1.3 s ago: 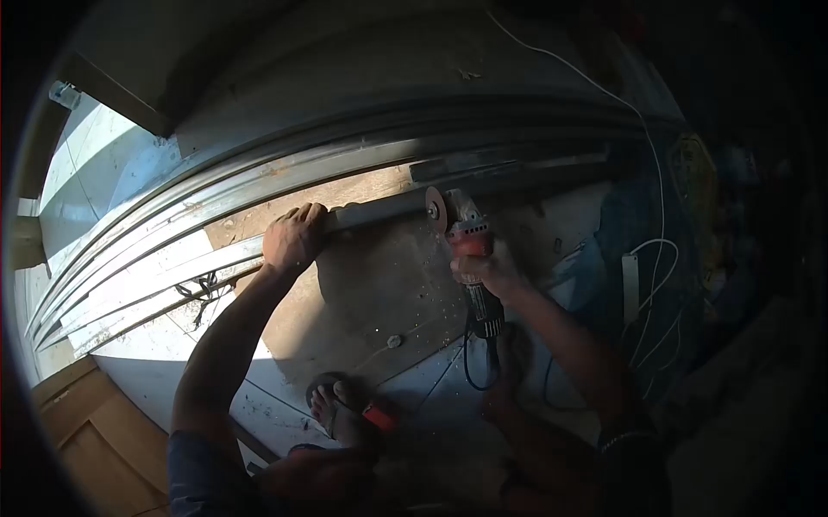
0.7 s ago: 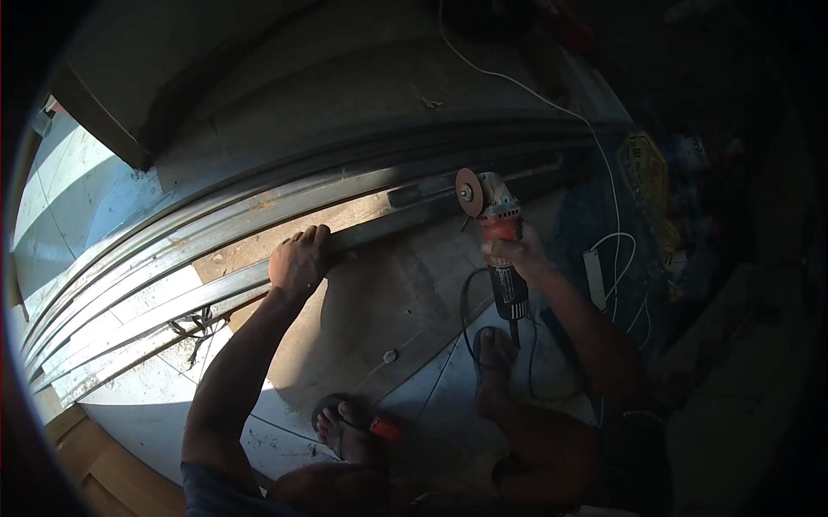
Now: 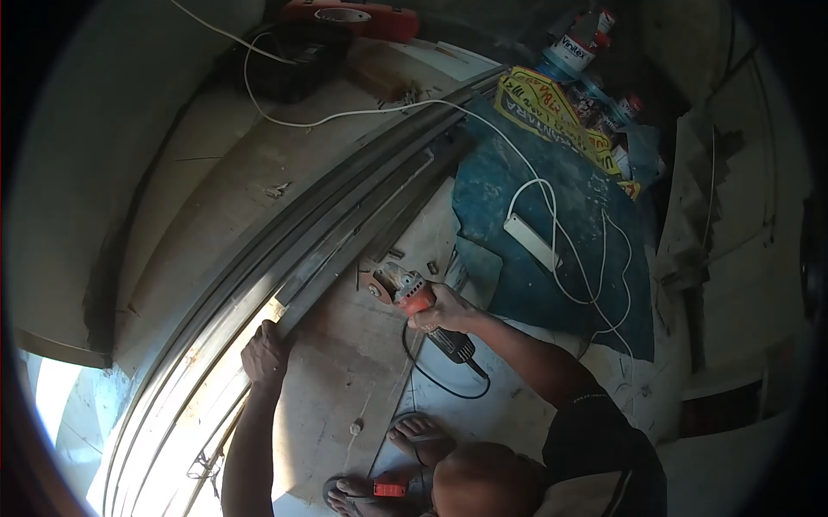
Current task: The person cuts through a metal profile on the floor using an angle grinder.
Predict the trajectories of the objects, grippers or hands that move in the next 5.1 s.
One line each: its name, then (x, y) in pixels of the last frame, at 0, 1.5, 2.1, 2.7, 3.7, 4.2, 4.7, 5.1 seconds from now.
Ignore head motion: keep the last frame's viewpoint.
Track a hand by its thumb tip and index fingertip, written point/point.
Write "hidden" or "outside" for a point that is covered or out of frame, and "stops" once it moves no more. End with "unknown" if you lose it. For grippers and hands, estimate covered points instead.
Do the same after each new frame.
red and black angle grinder: (418, 302) (379, 288) stops
right hand: (413, 323)/(407, 303) (374, 306)/(371, 291) (372, 304)/(370, 286) (374, 303)/(368, 288) (375, 297)/(372, 282) (371, 299)/(365, 285) stops

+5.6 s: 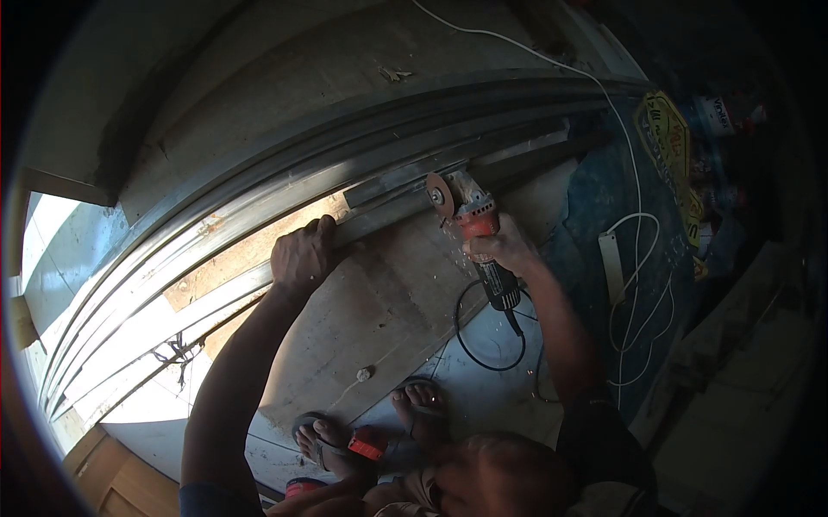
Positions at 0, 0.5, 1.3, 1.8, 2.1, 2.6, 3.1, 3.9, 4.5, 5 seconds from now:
red and black angle grinder: (479, 227) (478, 227) (492, 248) (489, 245) (490, 246) (481, 241) (473, 237) (468, 230) (466, 224) (468, 237)
left hand: (359, 247)/(327, 229) (358, 246)/(327, 230) (357, 246)/(326, 235) (353, 248)/(319, 241) (344, 247)/(314, 241) (347, 246)/(317, 241) (347, 245)/(319, 234) (337, 243)/(319, 232) (327, 237)/(321, 232) (330, 236)/(321, 232)
right hand: (468, 248)/(466, 226) (466, 249)/(465, 226) (478, 266)/(478, 246) (476, 266)/(474, 244) (477, 263)/(476, 244) (468, 260)/(466, 236) (461, 255)/(459, 232) (456, 249)/(455, 224) (453, 241)/(454, 223) (455, 256)/(455, 233)

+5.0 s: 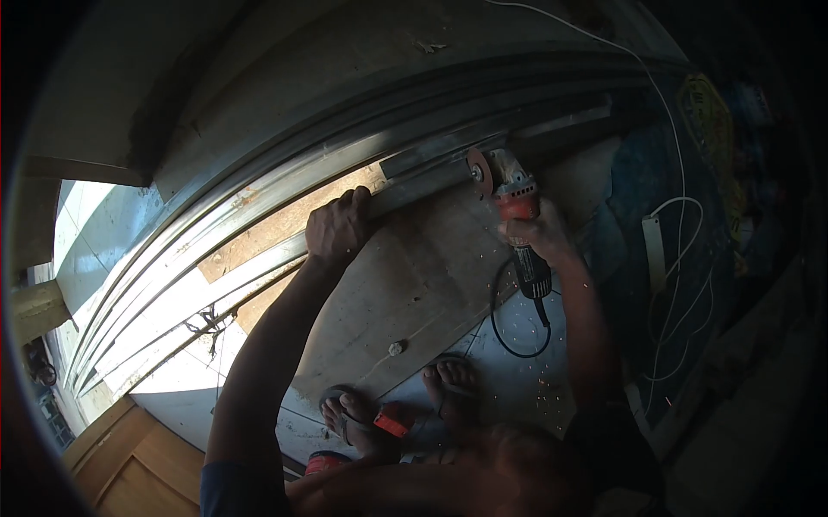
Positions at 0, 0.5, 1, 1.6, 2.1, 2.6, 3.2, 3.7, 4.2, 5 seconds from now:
red and black angle grinder: (517, 209) (525, 214) (569, 252) (564, 210) (556, 166) (551, 172) (546, 156) (530, 160) stops
long grey metal profile: (296, 246) (293, 248) (269, 243) (254, 266) (293, 262) (296, 258) (261, 275) stops
left hand: (374, 206)/(365, 201) (399, 220)/(363, 203) (360, 233)/(343, 240) (349, 255)/(335, 247) (340, 251)/(330, 253) (341, 249)/(325, 253) (350, 244)/(324, 251) (347, 243)/(324, 244) (339, 241)/(322, 237) (346, 242)/(323, 244)
right hand: (504, 228)/(505, 205) (510, 233)/(510, 210) (548, 278)/(550, 240) (538, 240)/(537, 207) (548, 187)/(531, 161) (546, 195)/(530, 170) (552, 177)/(525, 155) (539, 186)/(518, 166) (537, 189)/(525, 172) (535, 185)/(525, 168)

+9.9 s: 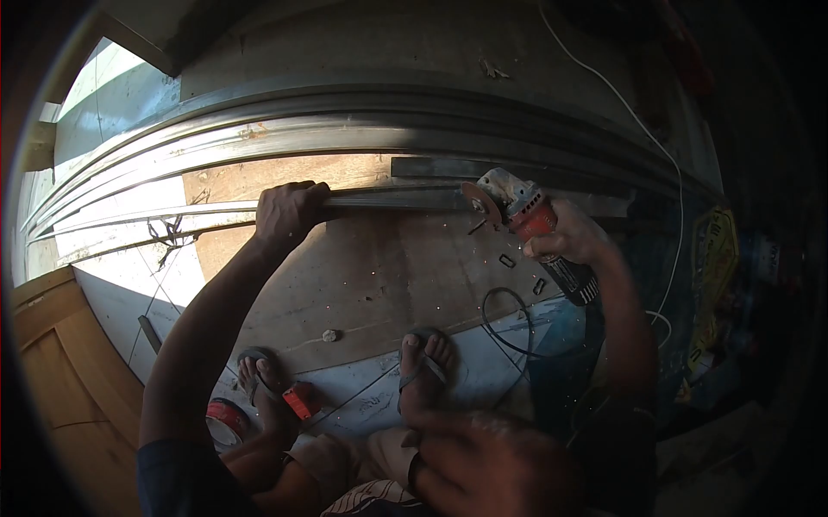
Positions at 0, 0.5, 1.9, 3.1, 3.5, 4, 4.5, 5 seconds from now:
red and black angle grinder: (534, 222) (539, 227) (464, 262) (457, 261) stops
left hand: (334, 209)/(324, 200) (338, 208)/(318, 198) (362, 221)/(333, 193) (357, 222)/(335, 191) (361, 221)/(341, 194) (362, 220)/(354, 187) (356, 218)/(369, 176) (356, 216)/(369, 176)
right hand: (530, 249)/(533, 226) (532, 250)/(526, 225) (443, 267)/(445, 262) (436, 266)/(443, 258) stops

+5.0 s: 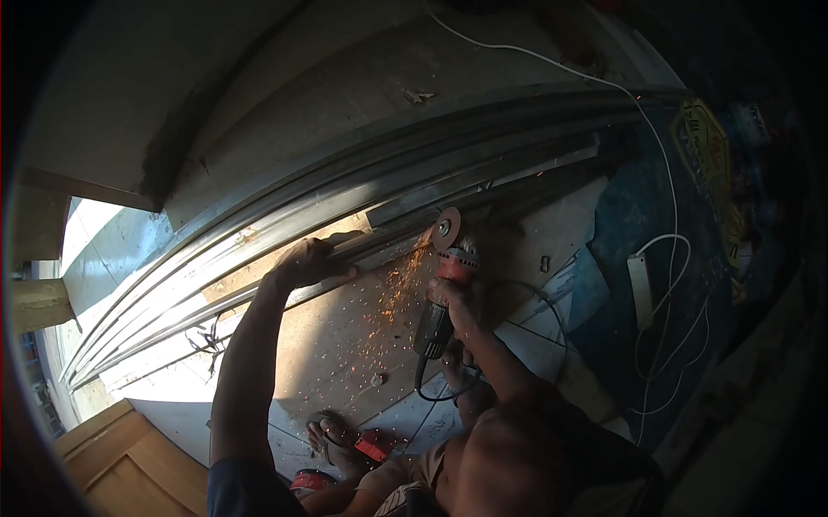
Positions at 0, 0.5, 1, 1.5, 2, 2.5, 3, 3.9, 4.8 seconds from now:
red and black angle grinder: (453, 273) (453, 272) (454, 270) (456, 270) (477, 274) (496, 274) (480, 263) (477, 251) (477, 254)
left hand: (355, 272)/(353, 235) (355, 271)/(356, 233) (353, 271)/(354, 235) (356, 273)/(356, 234) (348, 269)/(344, 247) (346, 273)/(325, 269) stops
right hand: (434, 281)/(439, 275) (437, 282)/(443, 273) (436, 281)/(442, 273) (437, 278)/(442, 274) (459, 282)/(462, 279) (485, 287)/(487, 269) (467, 281)/(469, 259) (465, 269)/(467, 249) (464, 270)/(470, 252)

